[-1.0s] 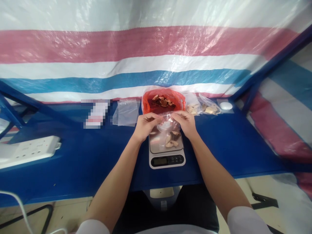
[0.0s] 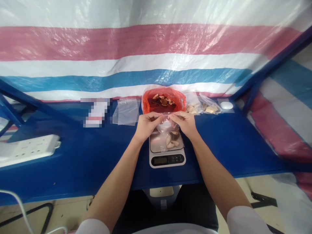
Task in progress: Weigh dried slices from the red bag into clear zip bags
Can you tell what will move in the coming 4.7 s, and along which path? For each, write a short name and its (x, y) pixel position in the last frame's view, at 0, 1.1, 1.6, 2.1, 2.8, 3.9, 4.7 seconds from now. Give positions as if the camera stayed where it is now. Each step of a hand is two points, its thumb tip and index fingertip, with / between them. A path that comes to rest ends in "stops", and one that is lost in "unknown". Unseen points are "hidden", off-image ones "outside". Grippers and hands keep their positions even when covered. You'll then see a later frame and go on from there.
left hand: (166, 117)/(165, 118) (165, 118)/(163, 118) (168, 120)/(165, 120) (168, 121)/(167, 120) (167, 120)/(166, 121) (164, 116)/(163, 118) (159, 114)/(157, 117)
right hand: (170, 116)/(169, 117) (172, 116)/(170, 121) (171, 117)/(172, 125) (170, 119)/(172, 127) (171, 117)/(171, 123) (169, 115)/(170, 116) (174, 114)/(168, 116)

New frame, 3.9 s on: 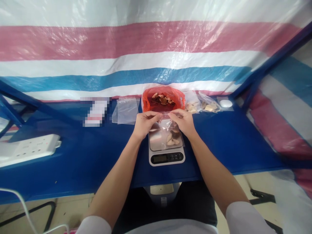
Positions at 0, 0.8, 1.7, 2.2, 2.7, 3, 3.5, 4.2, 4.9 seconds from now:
clear zip bag filled with dried slices: (166, 131) (165, 129) (195, 110) (212, 100) (207, 101) (210, 100) (206, 99) (210, 104) (210, 104)
left hand: (163, 115)/(162, 117) (158, 112)/(156, 116) (197, 88)/(192, 93) (201, 111)/(202, 102) (195, 108)/(197, 102) (198, 110)/(198, 102) (197, 107)/(198, 101) (183, 119)/(185, 110) (133, 118)/(137, 112)
right hand: (168, 114)/(169, 115) (173, 112)/(167, 115) (201, 112)/(195, 114) (218, 90)/(216, 94) (210, 91)/(211, 92) (217, 89)/(216, 86) (201, 101)/(197, 98) (195, 120)/(189, 115) (182, 126)/(180, 121)

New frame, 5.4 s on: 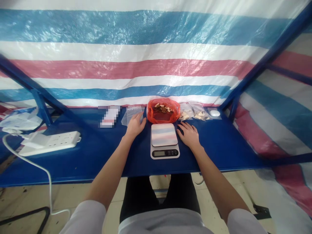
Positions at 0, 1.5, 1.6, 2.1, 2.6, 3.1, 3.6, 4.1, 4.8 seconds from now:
clear zip bag: (134, 115) (165, 111) (166, 110) (163, 128) (163, 129) (167, 131) (163, 129) (158, 126) (158, 125)
left hand: (145, 118)/(144, 112) (159, 111)/(161, 113) (161, 114)/(163, 115) (157, 119)/(158, 121) (156, 120)/(156, 119) (163, 133)/(169, 130) (169, 130)/(164, 132) (159, 128)/(159, 132) (158, 126)/(158, 131)
right hand: (178, 129)/(177, 125) (173, 118)/(171, 113) (174, 113)/(174, 107) (172, 116)/(172, 114) (169, 116)/(168, 114) (164, 117)/(162, 116) (161, 118)/(161, 117) (157, 116)/(156, 116) (159, 120)/(158, 121)

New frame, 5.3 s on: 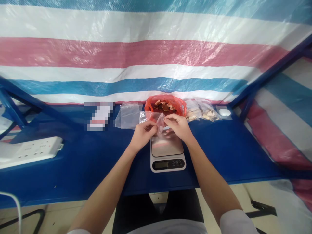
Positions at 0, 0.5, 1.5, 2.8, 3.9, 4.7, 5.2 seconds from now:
clear zip bag: (157, 124) (157, 128) (160, 129) (156, 125) (158, 116) (156, 118) (155, 118)
left hand: (158, 128)/(158, 130) (160, 130)/(161, 132) (169, 143)/(164, 109) (165, 132)/(159, 114) (164, 118)/(160, 108) (162, 120)/(158, 110) (162, 120)/(158, 110)
right hand: (164, 121)/(163, 120) (162, 125)/(160, 125) (165, 125)/(163, 125) (158, 128)/(159, 133) (167, 107)/(165, 108) stops

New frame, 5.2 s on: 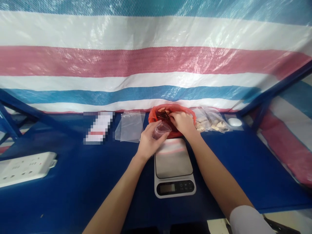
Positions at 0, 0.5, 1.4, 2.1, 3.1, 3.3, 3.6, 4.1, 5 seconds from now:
pale dried slice: hidden (168, 115) (168, 119) (161, 129) hidden hidden hidden hidden hidden
right hand: (171, 117)/(169, 117) (170, 119)/(167, 119) (170, 120)/(167, 118) (164, 129)/(161, 134) (181, 116)/(176, 115) (182, 118)/(175, 118) (181, 117)/(175, 118) (182, 118)/(178, 118) (176, 118)/(175, 116)

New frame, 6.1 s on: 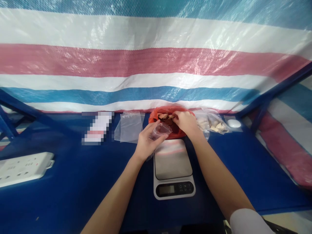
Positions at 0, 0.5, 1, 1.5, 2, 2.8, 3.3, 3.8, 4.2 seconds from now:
pinch of dried slices: (171, 116) (170, 117) (175, 117) (170, 117) (163, 129) hidden hidden hidden hidden
right hand: (175, 118)/(173, 117) (173, 118)/(173, 117) (178, 116)/(174, 118) (175, 117)/(169, 114) (169, 126)/(162, 125) (167, 133)/(162, 137) (178, 121)/(172, 119) (175, 120)/(172, 121) (176, 122)/(172, 122)

